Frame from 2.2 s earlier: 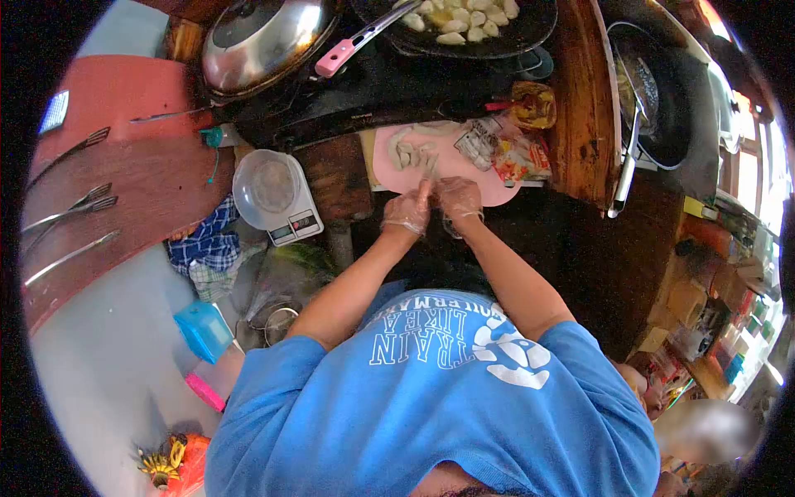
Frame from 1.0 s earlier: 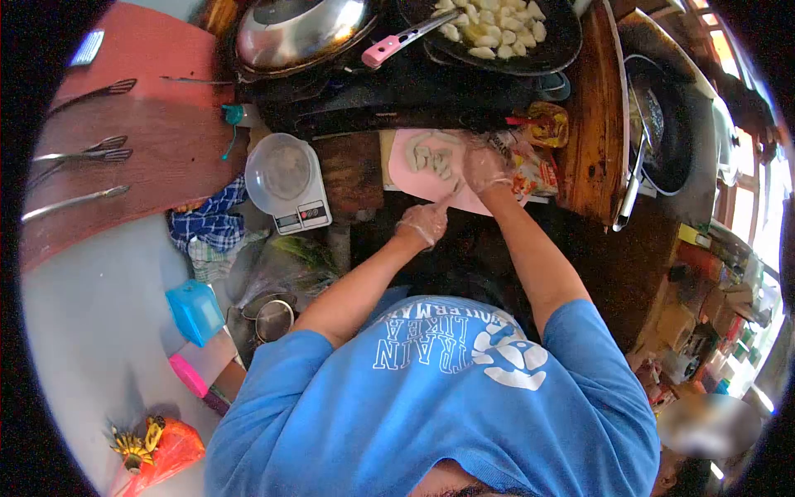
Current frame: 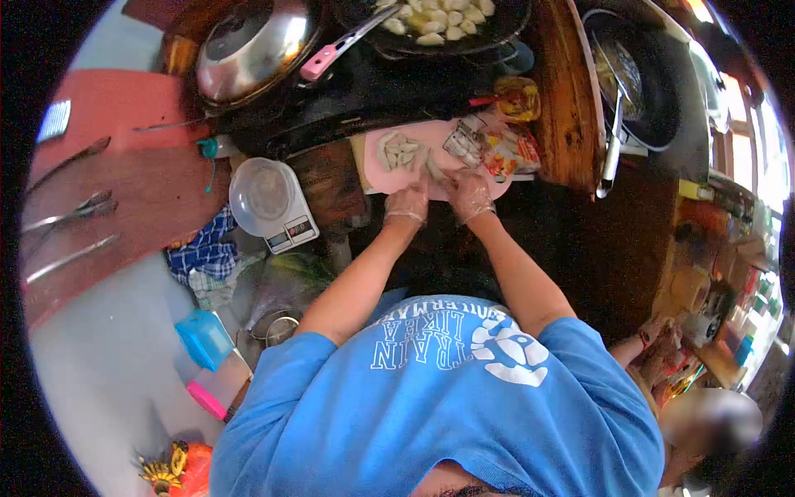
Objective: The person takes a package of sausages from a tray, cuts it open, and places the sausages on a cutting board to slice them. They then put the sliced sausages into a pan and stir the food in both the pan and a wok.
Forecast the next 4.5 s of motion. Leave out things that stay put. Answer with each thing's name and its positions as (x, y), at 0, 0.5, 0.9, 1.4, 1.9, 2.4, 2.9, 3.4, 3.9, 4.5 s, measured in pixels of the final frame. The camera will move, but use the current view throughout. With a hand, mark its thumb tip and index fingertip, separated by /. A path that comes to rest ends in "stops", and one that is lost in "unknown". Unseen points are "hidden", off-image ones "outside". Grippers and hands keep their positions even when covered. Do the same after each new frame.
small kitchen knife: (424, 171) (429, 170) (437, 173) (429, 200) (429, 184) (419, 176) (426, 167) (436, 178) (369, 171) (340, 171)
pile of pale fish cake slices: (401, 152) (401, 152) (401, 152) (379, 146) (407, 150) stops
left hand: (418, 194)/(421, 165) (425, 191)/(428, 163) (430, 198)/(433, 177) (418, 214)/(422, 191) (418, 195)/(423, 177) (416, 192)/(418, 166) (424, 187)/(429, 163) (432, 196)/(435, 178) (365, 191)/(367, 174) (387, 173)/(376, 150)
right hand: (447, 179)/(446, 167) (447, 181)/(449, 175) (449, 175)/(451, 174) (385, 156)/(382, 146) (402, 143)/(409, 130) (447, 174)/(443, 180) (447, 188)/(446, 189) (448, 185)/(450, 186) (456, 177)/(465, 177) (435, 171)/(448, 158)

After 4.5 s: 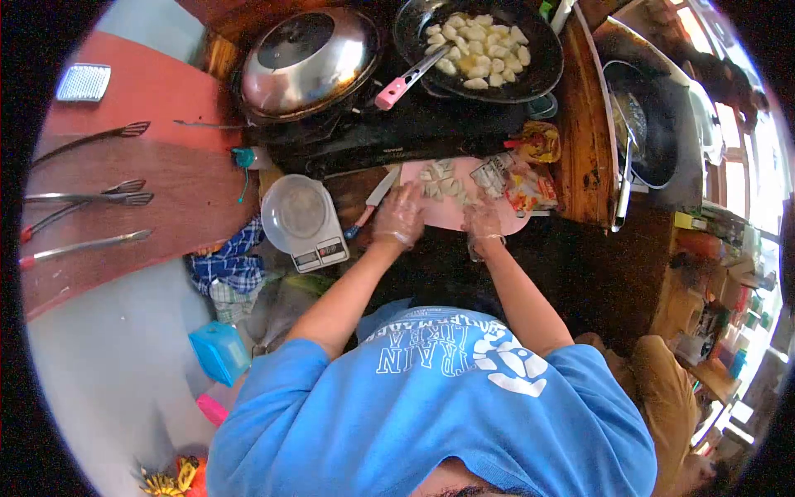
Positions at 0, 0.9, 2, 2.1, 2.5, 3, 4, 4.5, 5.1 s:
pile of pale fish cake slices: (442, 181) (476, 176) (643, 142) (649, 149) (638, 144) stops
left hand: (424, 203)/(417, 181) (483, 177)/(485, 161) (678, 161)/(669, 149) (675, 164)/(669, 152) (677, 153)/(669, 143) (695, 135)/(692, 125) (471, 164)/(462, 161) (591, 189)/(590, 180) (685, 173)/(681, 159)
right hand: (465, 204)/(475, 193) (477, 161)/(466, 156) (631, 129)/(626, 123) (649, 152)/(648, 150) (670, 162)/(677, 139) (703, 208)/(698, 215) (611, 204)/(613, 206) (620, 254)/(614, 256) (622, 270)/(613, 270)

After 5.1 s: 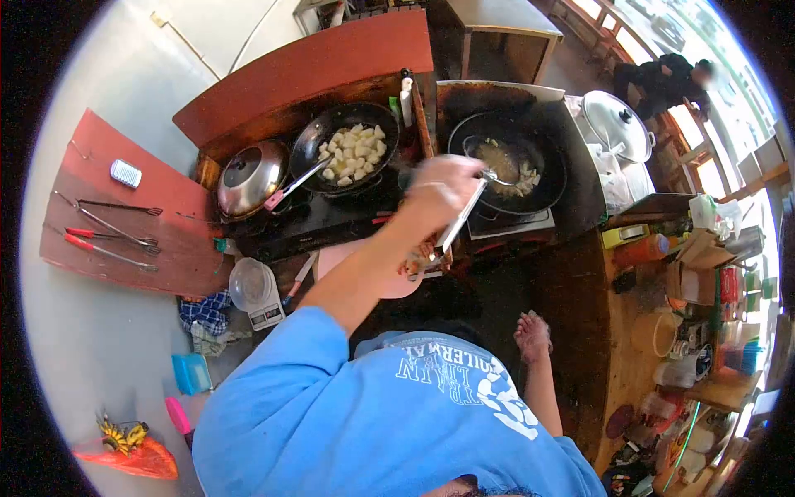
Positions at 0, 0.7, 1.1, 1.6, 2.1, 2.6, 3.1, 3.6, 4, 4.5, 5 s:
metal ladle with pink handle: (298, 183) (297, 179) (299, 170) (288, 160) (304, 148) (293, 134) (276, 165) (307, 168) (315, 165) (348, 151) (451, 167)
long-handled mesh strainer: (476, 196) (476, 196) (476, 196) (476, 196) (476, 196) (476, 196) (476, 196) (476, 196) (475, 197) (544, 190) (558, 193)
left hand: (475, 176)/(477, 166) (279, 190)/(275, 188) (277, 184)/(276, 178) (252, 170)/(253, 166) (271, 159)/(272, 159) (258, 150)/(261, 149) (249, 168)/(250, 171) (285, 185)/(285, 177) (287, 186)/(284, 189) (327, 178)/(321, 176) (433, 165)/(435, 166)
right hand: (534, 309)/(524, 312) (470, 299)/(469, 307) (441, 320)/(439, 324) (420, 318)/(419, 330) (409, 315)/(410, 324) (413, 318)/(411, 334) (416, 320)/(421, 334) (464, 268)/(457, 279) (438, 228)/(454, 242) (545, 219)/(544, 232) (554, 232)/(554, 247)

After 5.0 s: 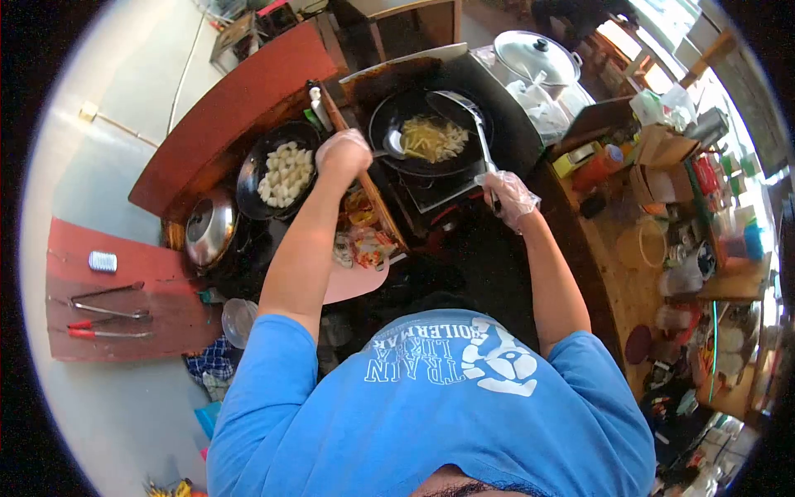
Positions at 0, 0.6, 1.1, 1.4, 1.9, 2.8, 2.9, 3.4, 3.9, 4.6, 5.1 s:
metal ladle with pink handle: (375, 153) (394, 131) (387, 144) (381, 146) (393, 151) (366, 145) (353, 145) (390, 117) (379, 146) (230, 204) (246, 215)
long-handled mesh strainer: (482, 139) (487, 143) (490, 139) (479, 147) (487, 145) (474, 135) (470, 133) (472, 135) (485, 154) (300, 155) (304, 191)
left hand: (352, 157)/(355, 158) (374, 143)/(370, 146) (371, 155)/(370, 156) (364, 160)/(362, 159) (374, 164)/(373, 163) (339, 168)/(339, 168) (324, 165)/(325, 169) (357, 150)/(356, 145) (348, 163)/(349, 160) (215, 237)/(214, 234) (228, 230)/(221, 233)
right hand: (482, 177)/(488, 191) (504, 169)/(507, 180) (510, 170)/(513, 180) (507, 177)/(509, 190) (515, 178)/(517, 194) (503, 165)/(502, 180) (508, 161)/(503, 176) (497, 163)/(499, 181) (474, 184)/(483, 199) (296, 201)/(303, 210) (311, 220)/(308, 246)

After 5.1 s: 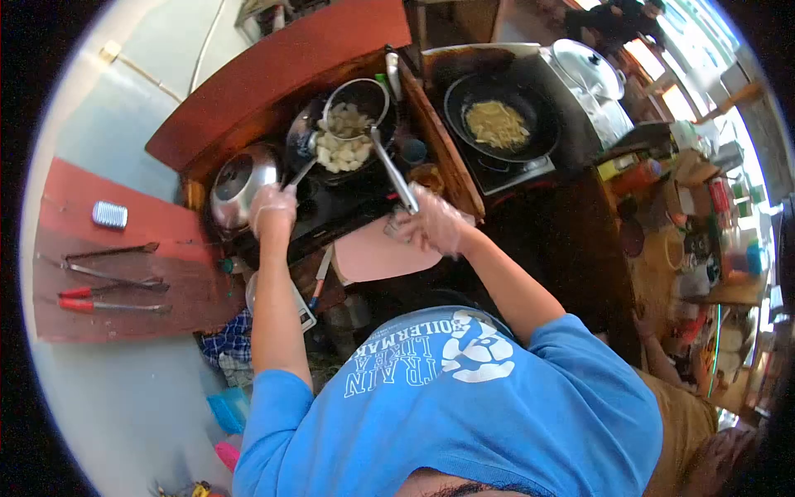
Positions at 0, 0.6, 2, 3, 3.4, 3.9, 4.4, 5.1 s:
pink and orange food bag: hidden hidden (359, 472) (359, 472) (362, 476) (357, 488) (352, 412) (372, 353)
left hand: (290, 184)/(277, 189) (359, 321)/(355, 316) (408, 393)/(404, 391) (390, 440)/(392, 448) (376, 464)/(384, 466) (375, 476)/(373, 478) (373, 457)/(367, 455) (371, 450)/(367, 451)
right hand: (419, 181)/(401, 211) (516, 191)/(511, 189) (523, 197)/(519, 191) (441, 269)/(455, 268) (394, 307)/(412, 308) (372, 454)/(361, 451) (378, 400)/(375, 392) (391, 341)/(387, 335)

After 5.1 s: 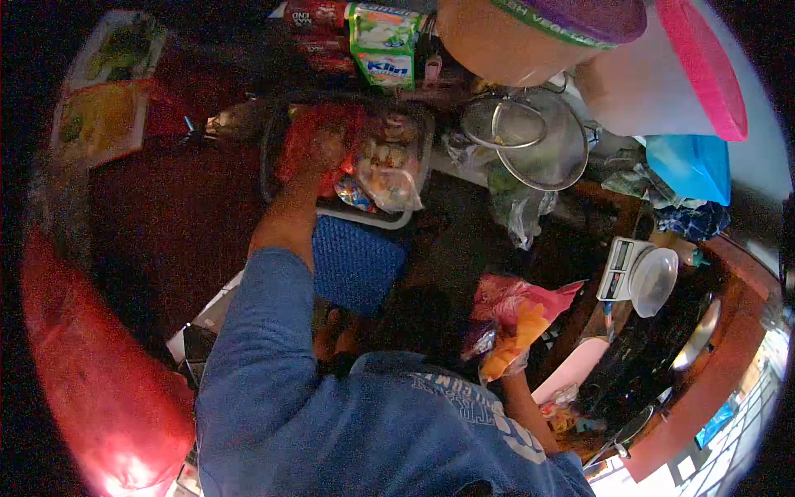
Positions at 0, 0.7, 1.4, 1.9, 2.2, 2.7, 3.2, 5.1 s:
pink and orange food bag: (518, 323) (516, 320) (516, 327) (523, 327) (526, 326) (524, 307) (509, 310) (353, 197)
clear plastic bag of food: (389, 171) (389, 171) (389, 171) (388, 167) (382, 154) (387, 165) (387, 156) (393, 173)
left hand: (341, 131)/(340, 119) (319, 130)/(320, 123) (327, 150)/(323, 143) (410, 174)/(407, 167) (408, 170)/(397, 160) (394, 183)/(392, 168) (400, 195)/(398, 185) (489, 391)/(474, 379)
right hand: (503, 327)/(506, 313) (521, 322)/(516, 306) (515, 328)/(509, 316) (521, 325)/(518, 312) (519, 329)/(516, 318) (505, 311)/(500, 304) (491, 316)/(493, 304) (528, 360)/(503, 336)

